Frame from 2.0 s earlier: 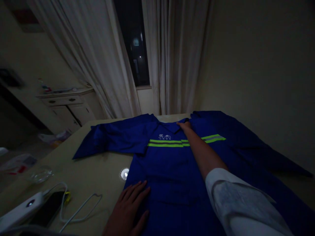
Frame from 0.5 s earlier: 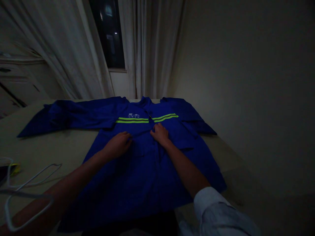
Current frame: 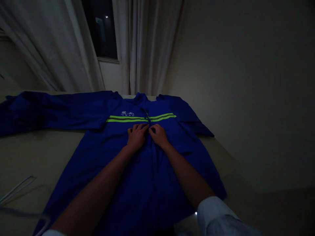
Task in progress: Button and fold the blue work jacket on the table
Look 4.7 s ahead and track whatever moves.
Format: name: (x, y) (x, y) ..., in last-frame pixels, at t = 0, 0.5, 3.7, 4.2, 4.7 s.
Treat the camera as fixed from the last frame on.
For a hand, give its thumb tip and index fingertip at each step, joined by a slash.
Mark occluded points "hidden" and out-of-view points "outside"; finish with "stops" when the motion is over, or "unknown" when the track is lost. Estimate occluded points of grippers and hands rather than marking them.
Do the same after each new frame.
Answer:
left hand: (144, 133)/(149, 128) (147, 126)/(148, 127) unknown

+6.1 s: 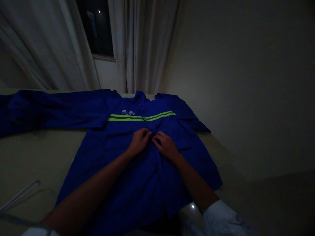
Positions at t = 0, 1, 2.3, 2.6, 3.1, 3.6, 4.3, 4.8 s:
left hand: (151, 132)/(150, 136) (156, 157)/(155, 163) (156, 159)/(154, 165) (156, 157)/(155, 162) (156, 157)/(152, 163) (157, 156)/(156, 160) (156, 158)/(155, 162) (156, 158)/(155, 162)
right hand: (152, 140)/(152, 141) (160, 175)/(161, 168) (158, 164)/(158, 167) (157, 163)/(158, 167) (157, 163)/(157, 163) stops

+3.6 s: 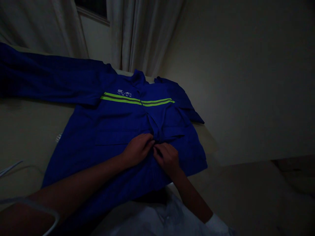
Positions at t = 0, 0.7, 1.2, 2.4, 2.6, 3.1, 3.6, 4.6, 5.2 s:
left hand: (154, 141)/(153, 144) (153, 143)/(151, 147) (153, 143)/(151, 147) (153, 144)/(159, 141) (151, 145)/(161, 133) (157, 155)/(159, 139) (154, 148)/(155, 137) (150, 150)/(149, 151) (152, 145)/(153, 149)
right hand: (155, 148)/(153, 148) (155, 148)/(153, 148) (155, 148)/(153, 148) (155, 147)/(159, 147) (157, 149)/(161, 142) (178, 150)/(175, 143) (156, 152)/(157, 147) (159, 147)/(158, 144) (155, 148)/(155, 147)

